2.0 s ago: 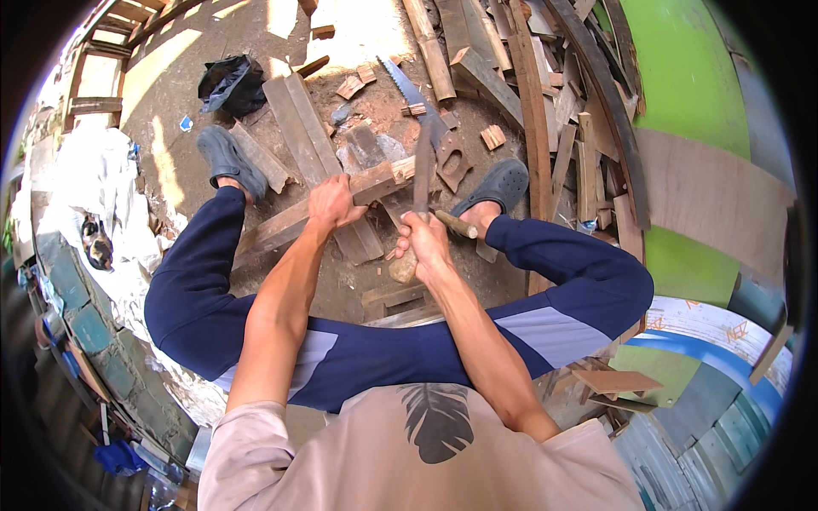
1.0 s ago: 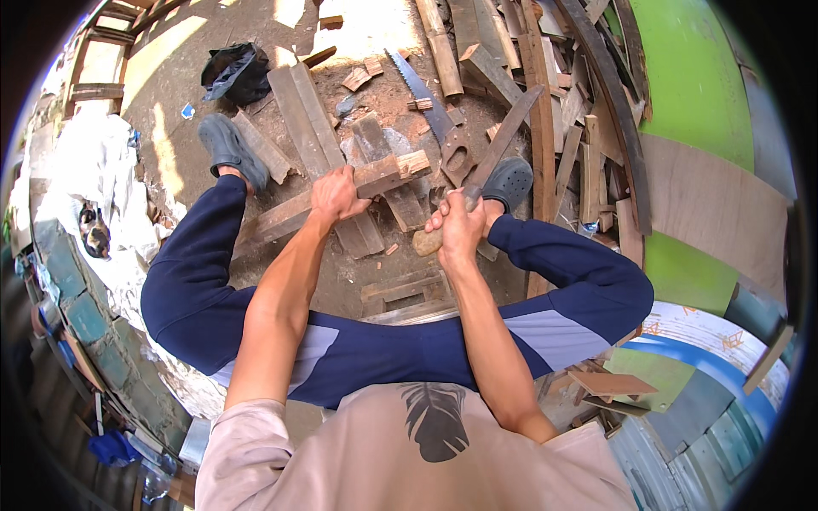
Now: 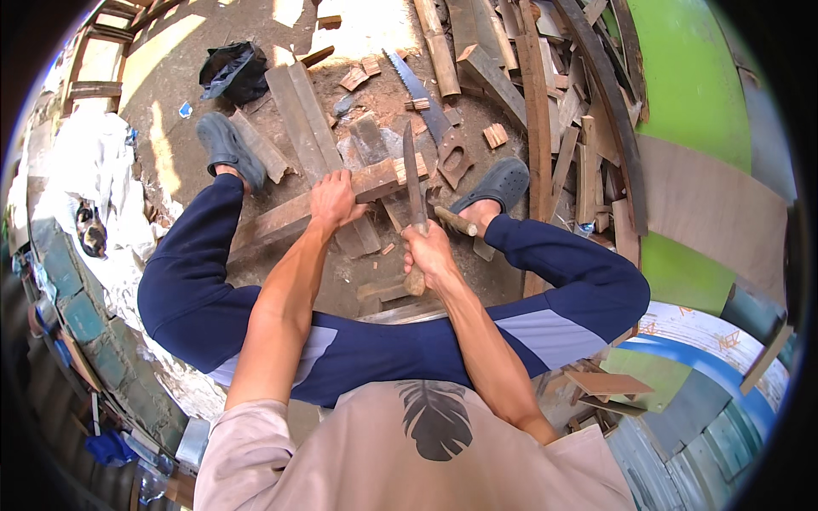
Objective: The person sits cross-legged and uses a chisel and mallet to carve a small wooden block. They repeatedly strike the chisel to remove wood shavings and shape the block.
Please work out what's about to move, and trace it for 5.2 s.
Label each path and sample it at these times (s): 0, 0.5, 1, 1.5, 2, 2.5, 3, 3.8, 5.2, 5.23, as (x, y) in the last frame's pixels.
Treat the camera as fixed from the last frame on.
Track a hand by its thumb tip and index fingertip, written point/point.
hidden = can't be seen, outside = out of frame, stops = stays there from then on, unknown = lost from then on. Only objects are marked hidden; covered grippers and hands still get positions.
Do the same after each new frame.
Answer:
machete with wooden handle: (415, 207) (463, 182) (453, 195) (434, 199) (467, 185) (422, 205) (437, 196) (438, 195) (437, 205) (446, 194)
right hand: (407, 227)/(413, 225) (441, 213)/(445, 212) (424, 226)/(428, 227) (420, 226)/(425, 224) (431, 218)/(437, 216) (411, 232)/(414, 230) (426, 220)/(430, 218) (420, 221)/(423, 221) (433, 216)/(431, 219) (439, 213)/(436, 217)

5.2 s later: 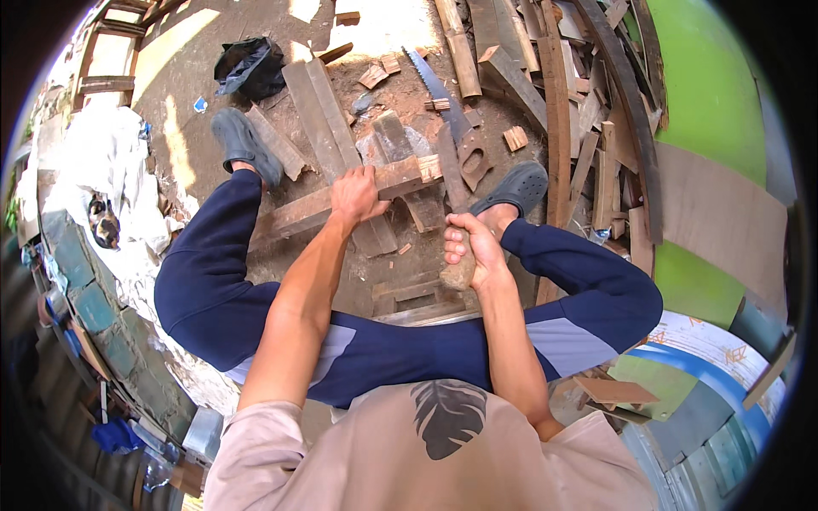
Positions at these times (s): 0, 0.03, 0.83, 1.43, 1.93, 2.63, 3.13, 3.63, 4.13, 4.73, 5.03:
machete with wooden handle: (458, 204) (467, 195) (440, 208) (466, 196) (464, 204) (487, 188) (445, 211) (491, 187) (466, 190) (466, 178) (478, 176)
right hand: (452, 216)/(451, 219) (459, 213)/(456, 217) (425, 231)/(430, 231) (445, 220)/(451, 220) (450, 227)/(454, 227) (470, 220)/(473, 220) (436, 243)/(438, 240) (461, 216)/(468, 215) (447, 218)/(452, 216) (444, 210)/(450, 209) (452, 203)/(458, 204)

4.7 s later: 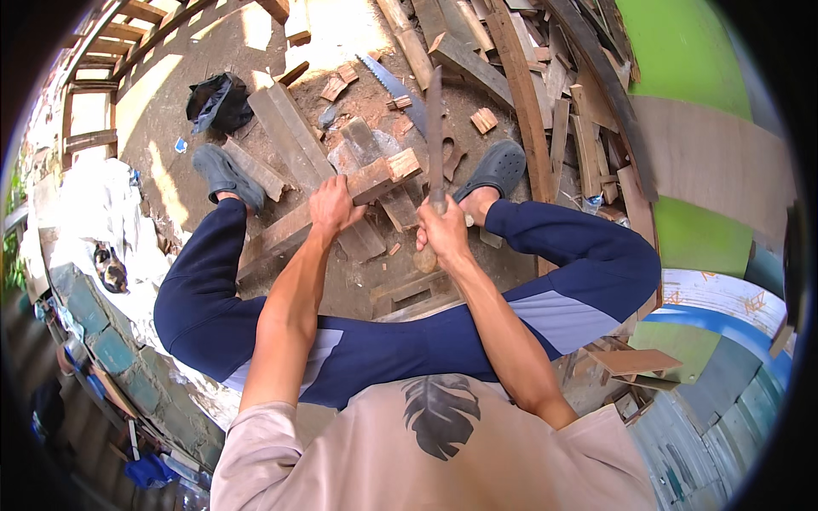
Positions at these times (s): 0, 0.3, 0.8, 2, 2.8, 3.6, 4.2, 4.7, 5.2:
machete with wooden handle: (436, 172) (446, 168) (426, 195) (426, 197) (420, 210) (434, 194) (460, 180) (445, 195) (425, 212)
right hand: (419, 208)/(425, 206) (425, 200)/(432, 199) (416, 219)/(421, 216) (418, 220)/(422, 217) (412, 241)/(416, 239) (428, 222)/(432, 218) (427, 223)/(432, 220) (435, 226)/(440, 224) (421, 243)/(425, 242)

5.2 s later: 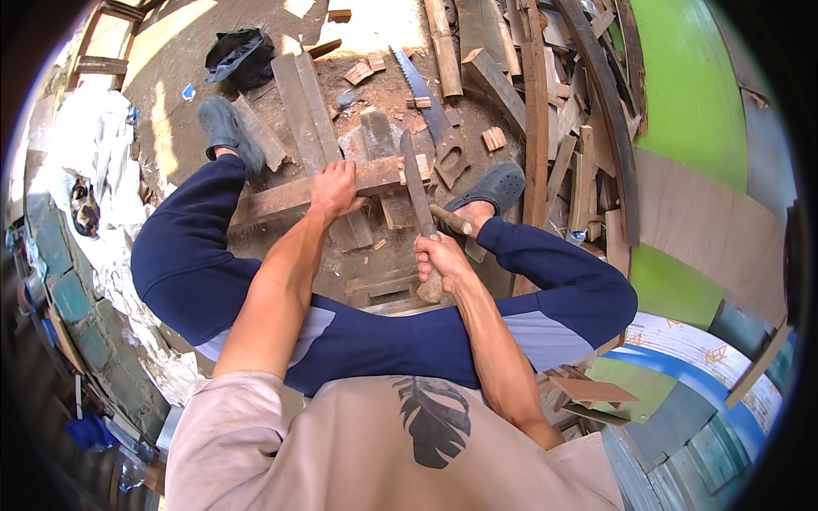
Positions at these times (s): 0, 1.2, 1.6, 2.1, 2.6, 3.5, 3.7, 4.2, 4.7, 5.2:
machete with wooden handle: (424, 215) (453, 201) (427, 208) (446, 201) (466, 190) (500, 200) (525, 217) (506, 202) (494, 200) (473, 215)
left hand: (361, 198)/(350, 169) (359, 197)/(347, 171) (362, 194)/(347, 171) (358, 196)/(346, 171) (360, 194)/(347, 170) (385, 207)/(374, 167) (410, 192)/(399, 154) (412, 232)/(419, 204) (403, 202)/(393, 160) (363, 208)/(353, 172)
right hand: (415, 244)/(419, 244) (433, 228)/(437, 228) (418, 227)/(419, 228) (430, 220)/(432, 221) (432, 213)/(437, 214) (479, 224)/(480, 227) (504, 240)/(503, 243) (487, 227)/(485, 231) (475, 226)/(476, 230) (463, 238)/(463, 240)

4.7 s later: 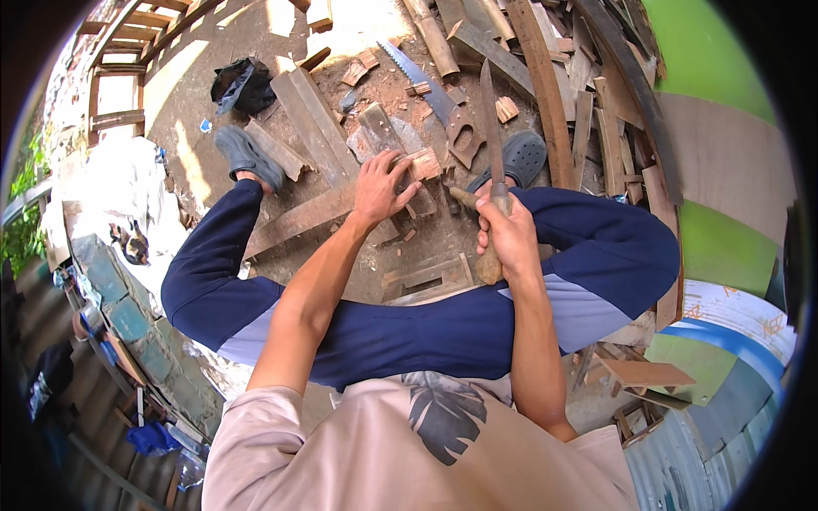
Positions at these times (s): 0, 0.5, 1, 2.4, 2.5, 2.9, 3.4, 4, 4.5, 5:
machete with wooden handle: (496, 170) (480, 189) (488, 185) (470, 178) (458, 186) (431, 201) (443, 190) (430, 202) (456, 180) (479, 170)
wooden beam with notched end: (341, 199) (346, 195) (340, 174) (347, 186) stops
left hand: (419, 188)/(400, 149) (385, 200)/(369, 168) (373, 180)/(370, 156) (385, 190)/(363, 167) stops
right hand: (479, 201)/(483, 205) (471, 215)/(475, 218) (477, 207)/(479, 208) (451, 206)/(454, 207) (439, 214)/(444, 215) (421, 224)/(426, 225) (432, 210)/(436, 212) (421, 225)/(425, 225) (440, 207)/(445, 208) (443, 202)/(449, 202)

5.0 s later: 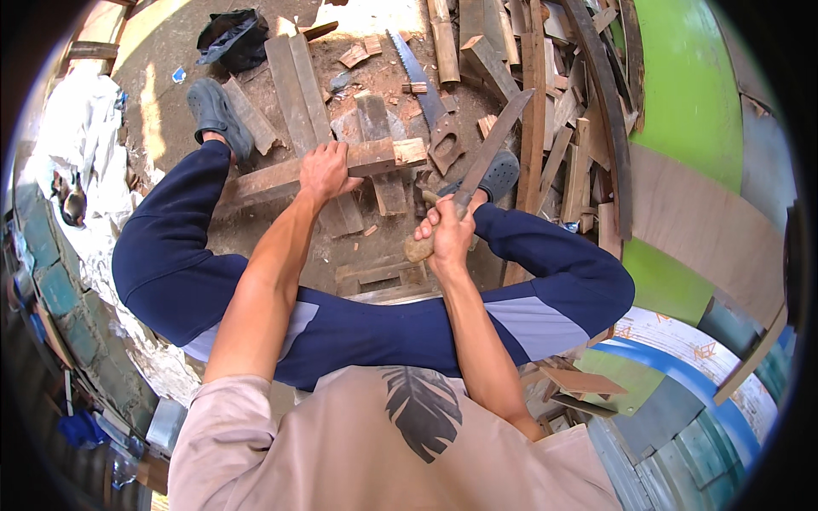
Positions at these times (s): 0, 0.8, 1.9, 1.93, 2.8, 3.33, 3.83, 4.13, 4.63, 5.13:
machete with wooden handle: (470, 181) (418, 199) (411, 206) (418, 206) (416, 200) (464, 182) (414, 202) (444, 188) (415, 202) (415, 199)
right hand: (429, 205)/(433, 206) (400, 219)/(404, 221) (399, 231)/(403, 234) (407, 227)/(411, 229) (403, 227)/(407, 229) (426, 212)/(431, 212) (401, 226)/(403, 227) (423, 210)/(424, 214) (404, 220)/(405, 222) (407, 217)/(406, 217)

